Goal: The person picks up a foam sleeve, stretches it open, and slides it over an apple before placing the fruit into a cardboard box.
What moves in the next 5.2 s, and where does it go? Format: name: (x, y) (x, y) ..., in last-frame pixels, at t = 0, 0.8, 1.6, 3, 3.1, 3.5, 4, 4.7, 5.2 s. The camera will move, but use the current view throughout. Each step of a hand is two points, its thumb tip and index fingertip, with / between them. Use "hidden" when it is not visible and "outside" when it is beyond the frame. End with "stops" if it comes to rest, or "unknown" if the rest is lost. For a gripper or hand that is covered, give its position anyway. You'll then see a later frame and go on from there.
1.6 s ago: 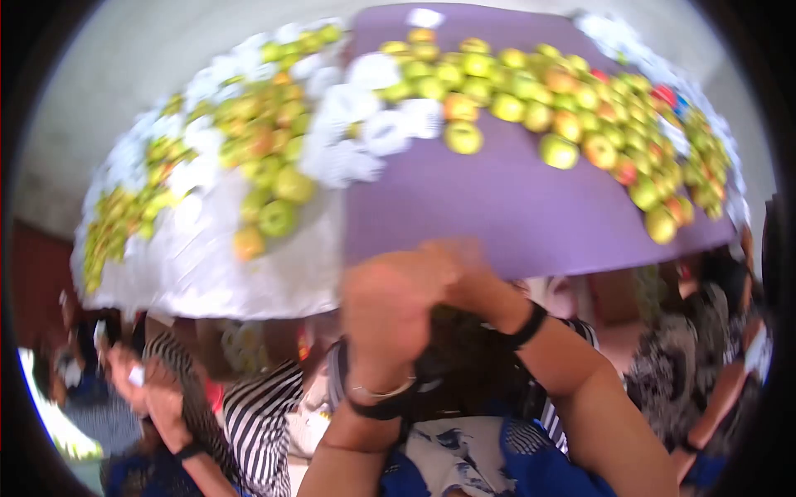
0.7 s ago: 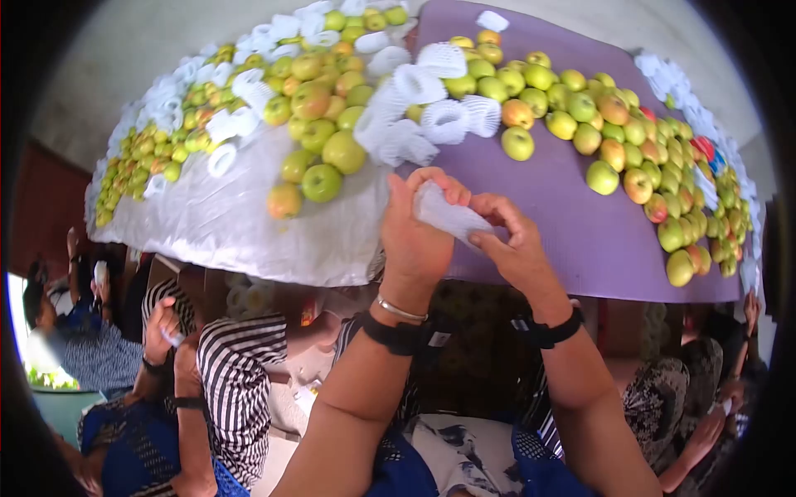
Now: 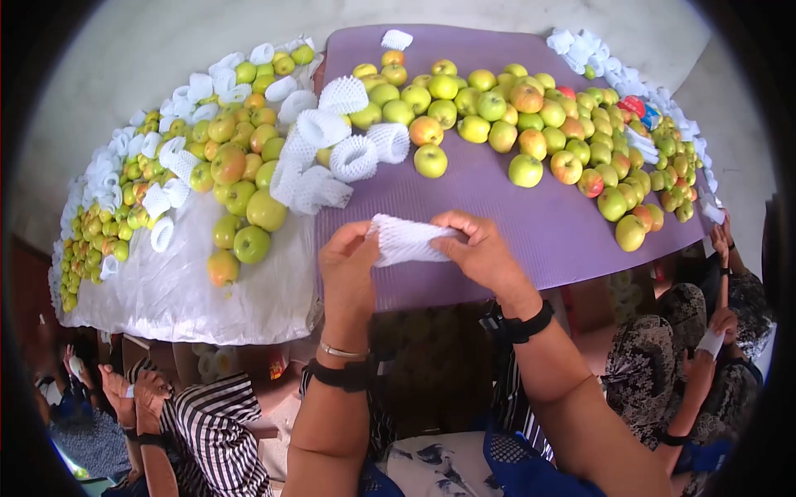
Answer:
white foam net sleeve: (410, 240) (339, 234) (411, 228) (429, 211) (427, 210) (430, 214) (442, 211) (443, 215) (429, 228)
yellow-green apple: (430, 160) (429, 168) (466, 223) (439, 226) (438, 227) (437, 224) (451, 221) (440, 224) (429, 231)
left hand: (372, 234)/(375, 220) (302, 233)/(303, 229) (398, 223)/(389, 218) (442, 234)/(428, 213) (436, 232)/(423, 210) (430, 232)/(418, 209) (423, 232)/(416, 216) (422, 229)/(411, 205) (420, 226)/(408, 207)
right hand: (434, 237)/(431, 227) (417, 164)/(437, 156) (483, 249)/(451, 196) (442, 248)/(449, 198) (440, 248)/(449, 193) (437, 241)/(444, 200) (455, 239)/(462, 196) (444, 240)/(454, 196) (445, 242)/(443, 212)

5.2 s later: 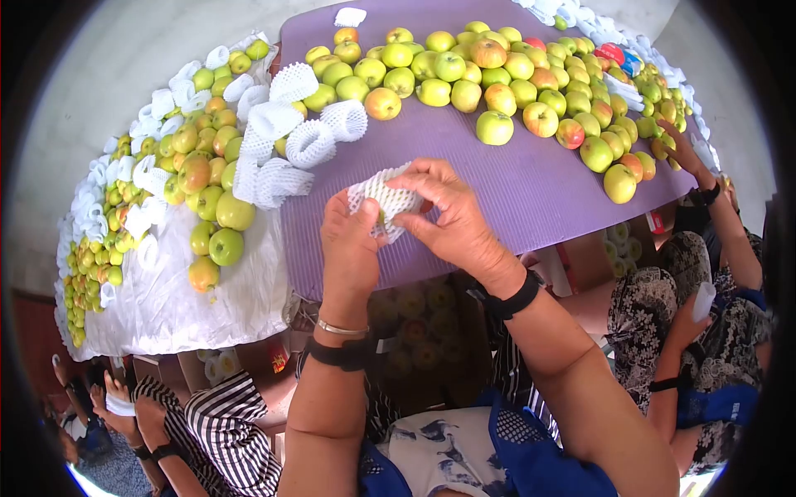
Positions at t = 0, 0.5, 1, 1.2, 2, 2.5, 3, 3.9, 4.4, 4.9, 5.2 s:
white foam net sleeve: (384, 203) (393, 194) (406, 198) (408, 196) (380, 194) (383, 193) (364, 196) (403, 216) (375, 207) (361, 205) (369, 209)
yellow-green apple: (383, 206) (385, 204) (394, 207) (398, 206) (383, 201) (385, 196) (375, 191) (410, 216) (372, 194) (361, 192) (370, 195)
left hand: (374, 202)/(362, 185) (378, 202)/(375, 178) (381, 202)/(375, 179) (386, 202)/(380, 179) (377, 215)/(375, 194) (363, 218)/(369, 192) (344, 208)/(362, 177) (359, 210)/(387, 181) (329, 199)/(363, 174) (319, 200)/(350, 174) (328, 199)/(366, 177)
right hand: (403, 215)/(394, 184) (431, 177)/(434, 166) (434, 173)/(430, 176) (423, 179)/(423, 173) (390, 219)/(384, 200) (388, 229)/(378, 202) (387, 225)/(383, 207) (423, 162)/(413, 171) (397, 205)/(407, 166) (402, 211)/(406, 171) (404, 212)/(405, 193)

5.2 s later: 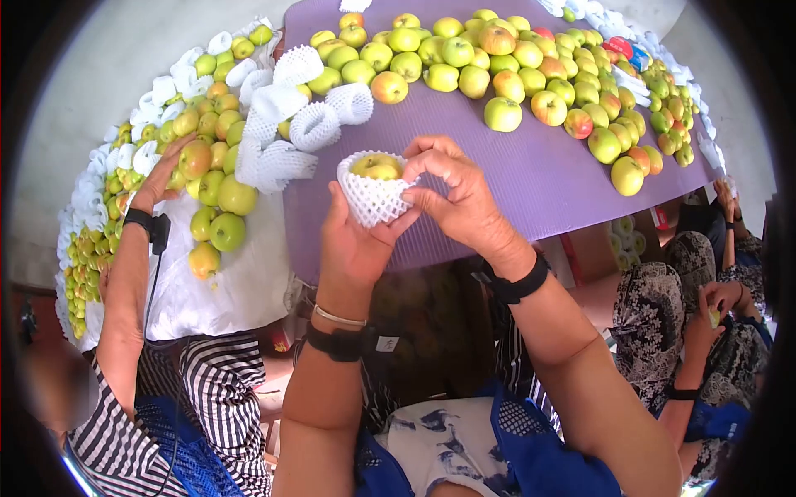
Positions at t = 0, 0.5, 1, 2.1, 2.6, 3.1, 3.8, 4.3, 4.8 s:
white foam net sleeve: (374, 193) (387, 190) (384, 175) (393, 194) (382, 199) (379, 187) (412, 186) (438, 206) (409, 224)
yellow-green apple: (376, 178) (386, 174) (388, 167) (411, 189) (401, 189) (383, 171) (412, 169) (449, 200) (426, 215)
left hand: (332, 182)/(371, 160) (341, 183)/(369, 155) (350, 185)/(364, 154) (375, 198)/(381, 169) (363, 190)/(364, 155) (342, 183)/(368, 151) (346, 191)/(372, 161) (413, 218)/(401, 188) (381, 204)/(402, 186)
right hand: (410, 196)/(411, 176) (423, 180)/(426, 165) (410, 189)/(411, 156) (414, 212)/(411, 162) (405, 211)/(408, 168) (408, 201)/(410, 169) (422, 210)/(432, 164) (448, 259)/(425, 152) (421, 240)/(399, 188)

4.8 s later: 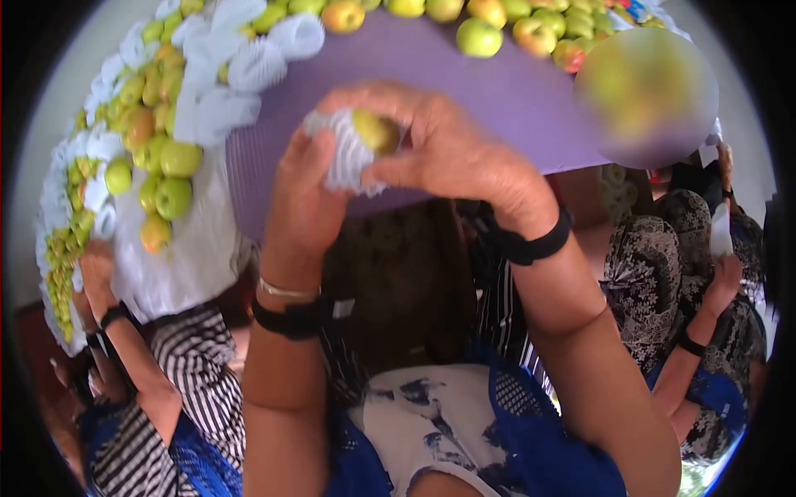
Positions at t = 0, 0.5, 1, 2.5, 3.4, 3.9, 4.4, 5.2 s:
white foam net sleeve: (346, 152) (346, 224) (394, 311) (424, 317) (424, 318) (366, 346) (366, 346) hidden
yellow-green apple: (369, 137) (350, 223) (396, 310) (424, 317) (425, 317) (366, 346) (366, 346) hidden
white foam net sleeve: (296, 36) (296, 36) (296, 36) (296, 36) (296, 36) (296, 36) (295, 35) (320, 110)
left hand: (313, 132)/(345, 110) (239, 165)/(307, 159) (193, 216)/(255, 196) (188, 258)/(234, 204) (200, 218)/(257, 191) (190, 190)/(215, 185) (195, 182)/(211, 178) (214, 164)/(221, 155)
right hand: (368, 173)/(335, 109) (397, 226)/(348, 147) (392, 322)/(388, 296) (418, 310)/(427, 312) (432, 315)/(435, 313) (346, 306)/(348, 298) (288, 38)/(280, 30) (303, 99)/(280, 89)

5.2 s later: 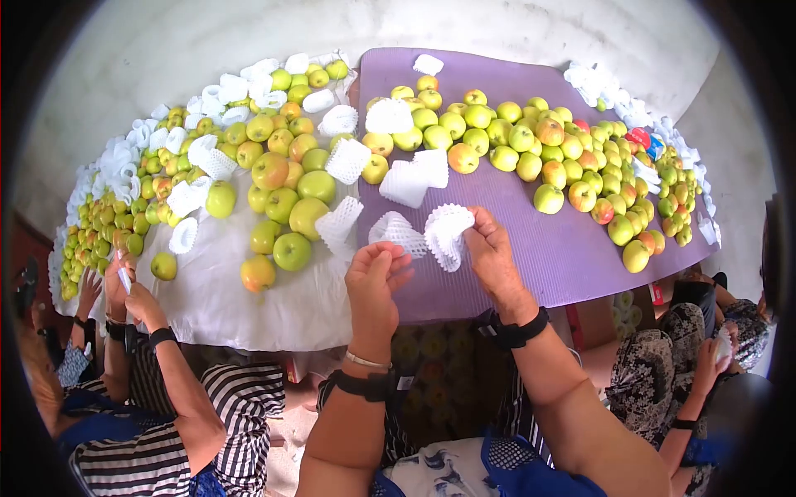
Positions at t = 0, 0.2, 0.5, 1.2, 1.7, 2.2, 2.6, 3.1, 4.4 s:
white foam net sleeve: (448, 235) (459, 230) (482, 238) (499, 249) (514, 251) (529, 234) (511, 256) (503, 266) (494, 255)
left hand: (385, 251)/(389, 246) (399, 246)/(401, 239) (448, 248)/(445, 232) (440, 238)/(457, 227) (458, 248)/(464, 231) (492, 273)/(476, 219) (478, 248)/(472, 232) (477, 252)/(485, 247) (454, 246)/(469, 226)
right hand: (463, 231)/(450, 218) (464, 231)/(455, 212) (468, 242)/(476, 218) (498, 245)/(488, 232) (519, 236)/(507, 220) (520, 225)/(513, 212) (509, 247)/(520, 212) (472, 290)/(466, 277) (481, 270)/(487, 268)

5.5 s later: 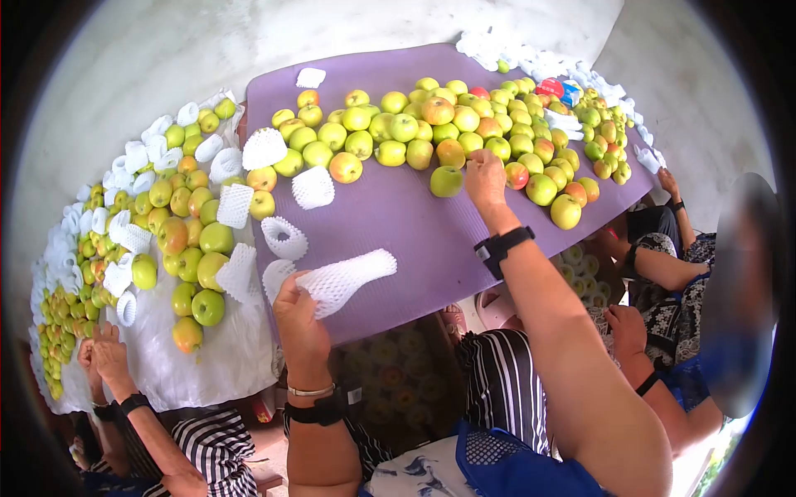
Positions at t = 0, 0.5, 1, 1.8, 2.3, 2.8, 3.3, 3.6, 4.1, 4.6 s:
white foam net sleeve: (345, 280) (332, 289) (323, 285) (303, 249) (337, 247) (349, 246) (355, 244) (365, 245) (365, 245) (362, 256)
yellow-green apple with a pink blush: (419, 153) (412, 160) (388, 197) (332, 300) (363, 266) (378, 246) (381, 266) (387, 248) (380, 255) (346, 265)
left hand: (314, 287)/(316, 271) (307, 291)/(313, 277) (300, 285)/(299, 275) (304, 258)/(295, 266) (346, 258)/(335, 261) (350, 262)/(343, 257) (354, 260)/(354, 252) (365, 271)/(359, 266) (373, 269)/(354, 246) (356, 264)/(338, 237)
right hand: (470, 161)/(472, 155) (418, 155)/(425, 145) (392, 187)/(396, 171) (374, 325)/(334, 255) (385, 280)/(354, 245) (374, 271)/(375, 222) (387, 290)/(370, 244) (384, 273)/(379, 234) (374, 275)/(373, 235) (388, 252)/(383, 216)

